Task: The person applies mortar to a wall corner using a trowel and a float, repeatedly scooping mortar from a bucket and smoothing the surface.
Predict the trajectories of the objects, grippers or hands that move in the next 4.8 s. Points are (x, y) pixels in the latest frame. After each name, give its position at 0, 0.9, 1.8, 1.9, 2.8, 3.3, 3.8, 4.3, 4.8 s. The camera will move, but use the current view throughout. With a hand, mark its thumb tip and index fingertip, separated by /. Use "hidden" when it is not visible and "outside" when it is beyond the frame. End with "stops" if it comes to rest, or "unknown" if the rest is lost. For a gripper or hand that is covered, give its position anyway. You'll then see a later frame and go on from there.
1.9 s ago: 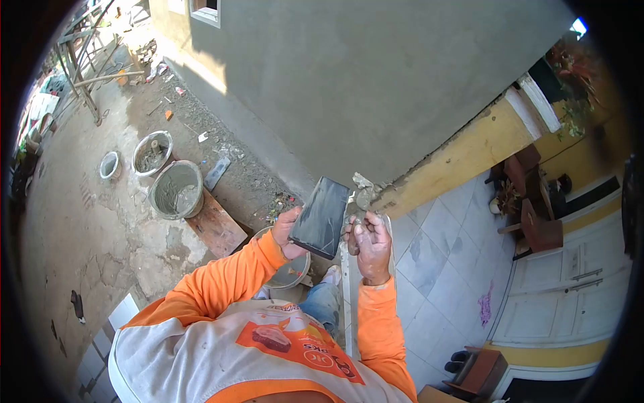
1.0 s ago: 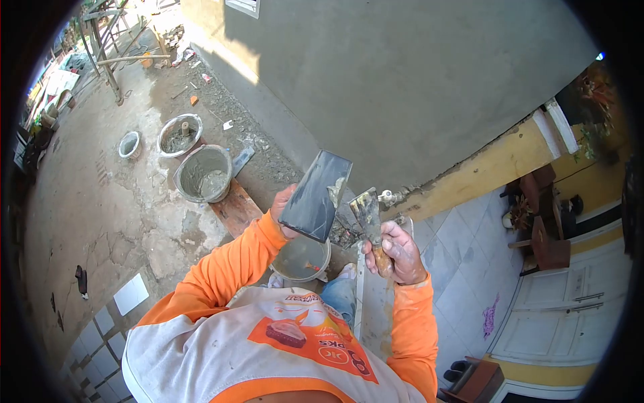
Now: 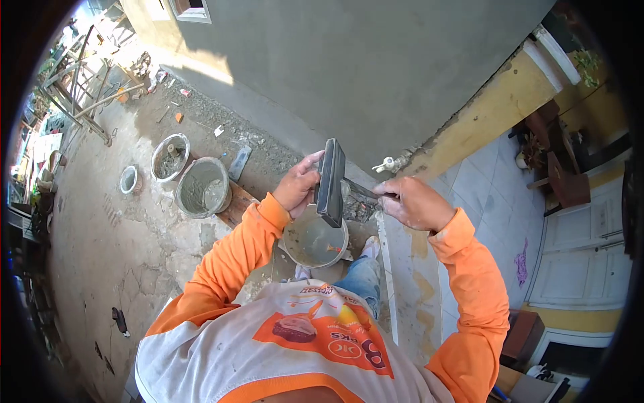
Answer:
black rectangular plastering float: (331, 183) (428, 118) (446, 112) stops
small wooden-handled trowel: (368, 192) (427, 233) (432, 238) (432, 236) (432, 235) (446, 213) (455, 131) (448, 127) (453, 125)
left hand: (321, 175)/(329, 154) (422, 127)/(426, 97) (443, 125)/(453, 104) (443, 124)/(453, 104) (440, 124)/(451, 105) stops
right hand: (387, 196)/(378, 183) (435, 242)/(427, 230) (438, 246)/(433, 234) (439, 246)/(435, 233) (438, 245)/(434, 234) (450, 222)/(446, 212) (453, 139)/(458, 133) (446, 141)/(452, 132) (452, 137)/(456, 128)

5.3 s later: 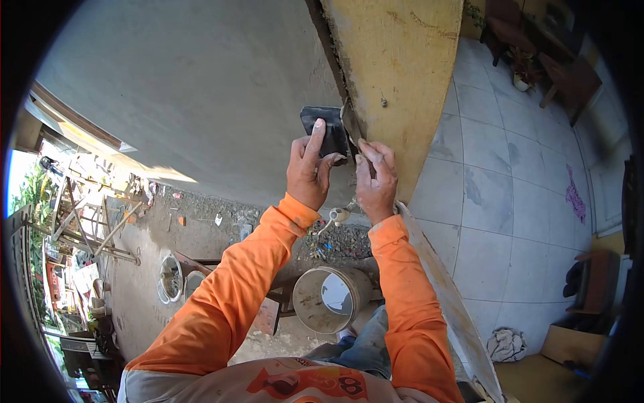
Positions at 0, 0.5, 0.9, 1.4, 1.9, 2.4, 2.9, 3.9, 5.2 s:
small wooden-handled trowel: (354, 138) (377, 193) (369, 115) (381, 177) (356, 152) (361, 159) (364, 155) (362, 156) (373, 179)
right hand: (361, 155)/(361, 139) (380, 206)/(378, 193) (384, 134)/(376, 117) (391, 186)/(383, 174) (361, 168)/(359, 154) (362, 174)/(360, 161) (376, 171)/(370, 156) (373, 173)/(369, 159) (378, 188)/(376, 177)

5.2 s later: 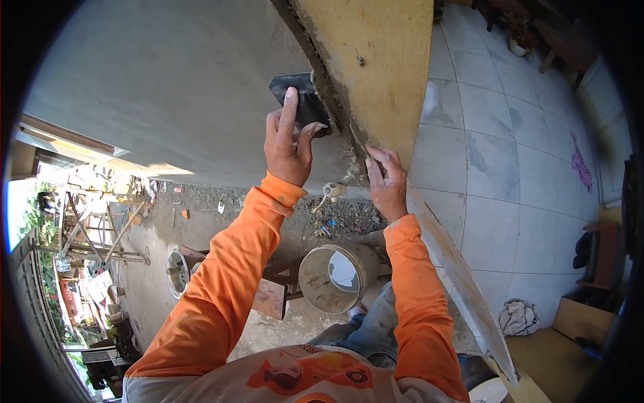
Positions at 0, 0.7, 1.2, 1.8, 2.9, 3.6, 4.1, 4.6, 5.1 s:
black rectangular plastering float: (301, 103) (303, 103) (299, 103) (307, 99) (231, 338) (227, 330) (208, 327) (188, 322) (229, 344)
small wooden-handled trowel: (363, 148) (356, 135) (399, 224) (423, 261) (228, 320) (250, 378) (232, 314) (261, 342) (219, 320)
left hand: (307, 123)/(293, 87) (307, 124)/(292, 86) (315, 123)/(291, 87) (318, 126)/(290, 90) (220, 342)/(212, 302) (217, 332)/(208, 296) (215, 335)/(185, 311) (198, 327)/(165, 306) (204, 340)/(218, 312)
right hand: (370, 158)/(365, 146) (364, 151)/(362, 137) (400, 225)/(401, 214) (418, 271)/(422, 261) (235, 334)/(231, 313) (267, 385)/(251, 378) (239, 325)/(237, 312) (275, 353)/(269, 340) (236, 335)/(225, 321)

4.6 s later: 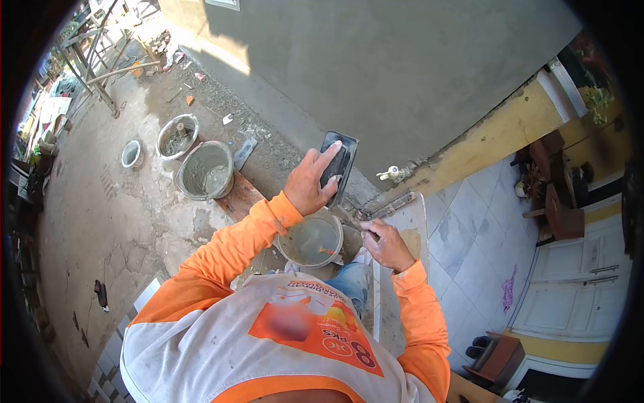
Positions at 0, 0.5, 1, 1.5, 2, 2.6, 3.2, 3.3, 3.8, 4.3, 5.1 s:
black rectangular plastering float: (336, 166) (349, 206) (342, 189) (339, 203) (351, 193) (370, 196) (402, 167) (417, 160) (432, 147) stops
small wooden-handled trowel: (354, 223) (368, 183) (369, 194) (395, 227) (398, 235) (397, 213) (414, 244) (423, 236) (437, 205) (437, 200) (437, 182)
left hand: (331, 177)/(336, 140) (339, 189)/(356, 178) (319, 175)/(344, 174) (323, 187)/(347, 187) (337, 176)/(361, 172) (360, 182)/(369, 163) (395, 168)/(405, 142) (409, 163)/(421, 139) (428, 156)/(436, 139) stops
right hand: (366, 234)/(363, 223) (373, 200)/(376, 186) (372, 206)/(373, 191) (402, 228)/(400, 221) (401, 246)/(399, 240) (415, 223)/(409, 210) (423, 252)/(416, 245) (429, 244)/(424, 236) (442, 208)/(437, 202) (442, 204)/(438, 197) (440, 183)/(438, 179)

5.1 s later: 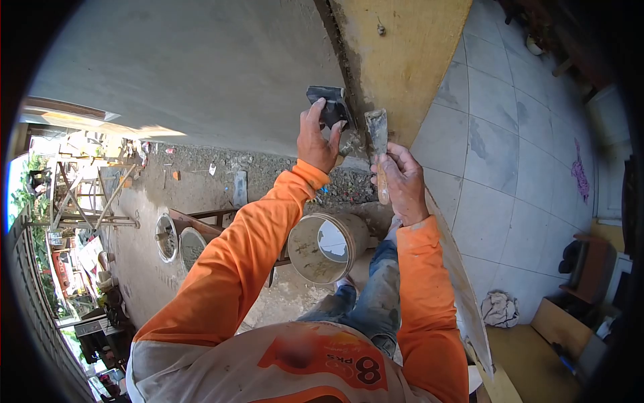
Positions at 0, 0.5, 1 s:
small wooden-handled trowel: (379, 152) (392, 164) (385, 165)
right hand: (382, 154)/(381, 143) (394, 163)/(393, 153) (387, 164)/(385, 154)

